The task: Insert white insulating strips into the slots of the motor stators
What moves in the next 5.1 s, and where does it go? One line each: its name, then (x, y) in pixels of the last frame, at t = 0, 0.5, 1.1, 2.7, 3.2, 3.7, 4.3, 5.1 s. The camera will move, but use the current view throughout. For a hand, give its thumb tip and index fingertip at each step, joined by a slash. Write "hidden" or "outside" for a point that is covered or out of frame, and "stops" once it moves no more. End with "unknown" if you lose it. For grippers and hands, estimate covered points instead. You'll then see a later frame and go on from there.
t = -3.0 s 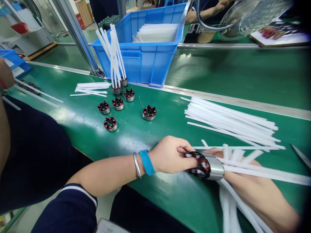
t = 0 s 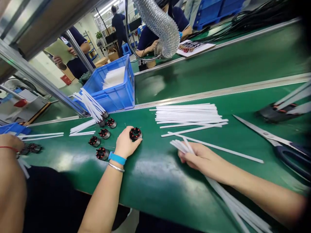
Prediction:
metal motor stator with copper windings: (136, 134) (157, 143) (180, 158) (172, 156) (167, 153) (166, 152) (179, 160) (185, 170)
bunch of white insulating strips: (214, 183) (213, 180) (215, 181) (213, 171) (226, 168) (234, 183) (219, 186) (210, 181)
left hand: (142, 139)/(135, 129) (157, 139)/(157, 132) (177, 163)/(178, 148) unknown
right hand: (182, 157)/(185, 160) (178, 151)/(189, 161) (185, 157)/(190, 158) (187, 159)/(188, 159) (199, 126)/(188, 135) (191, 147)/(194, 153) (188, 158)/(190, 162) (183, 166)/(188, 172)

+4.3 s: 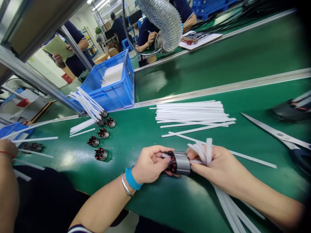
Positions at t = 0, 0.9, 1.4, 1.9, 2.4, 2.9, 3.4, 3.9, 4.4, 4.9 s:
metal motor stator with copper windings: (178, 163) (184, 174) (183, 172) (172, 166) (167, 163) (179, 162) (182, 163) (182, 165) (180, 164) (180, 170)
bunch of white insulating strips: (221, 193) (212, 188) (210, 188) (214, 181) (224, 192) (223, 192) (215, 184) (211, 185) (203, 184) (204, 187)
left hand: (175, 160)/(175, 152) (172, 172)/(176, 166) (171, 175)/(175, 165) (172, 169)/(173, 157) (175, 163)/(172, 154) (175, 169)/(179, 151) (174, 164)/(178, 152) (175, 170)/(180, 155) (172, 164)/(179, 154) (172, 170)/(180, 162)
right hand: (188, 161)/(190, 165) (182, 170)/(188, 176) (183, 163)/(199, 167) (182, 150)/(185, 160) (192, 157)/(204, 168) (186, 162)/(188, 162) (184, 164)/(187, 160) (181, 167)/(191, 170) (178, 166)/(189, 172) (178, 169)/(186, 171)

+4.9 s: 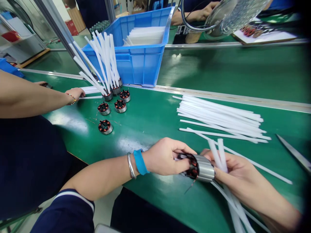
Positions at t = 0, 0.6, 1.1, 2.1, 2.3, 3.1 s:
metal motor stator with copper windings: (200, 168) (205, 174) (204, 176) (195, 155) (200, 157) (199, 164)
bunch of white insulating strips: (229, 193) (234, 196) (239, 196) (246, 198) (245, 196) (224, 186)
left hand: (190, 165)/(200, 160) (185, 167)/(203, 165) (186, 167)/(205, 167) (199, 158)/(203, 147) (201, 164)/(204, 145) (189, 163)/(196, 156)
right hand: (201, 167)/(205, 170) (204, 169)/(204, 174) (209, 170)/(221, 180) (215, 160)/(208, 163) (214, 161)/(209, 162) (203, 164)/(207, 168)

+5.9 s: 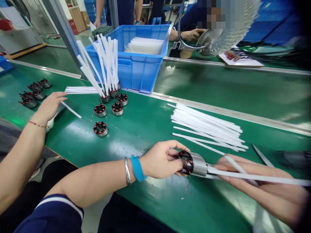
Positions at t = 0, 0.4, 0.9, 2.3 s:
metal motor stator with copper windings: (193, 164) (198, 170) (195, 171) (189, 166)
bunch of white insulating strips: (253, 185) (224, 191) (217, 190) hidden
left hand: (188, 166)/(190, 153) (195, 170)/(195, 159) (189, 169)/(186, 164) (202, 172)/(192, 157)
right hand: (217, 175)/(214, 174) (201, 171)/(209, 172) (193, 170)/(192, 165) unknown

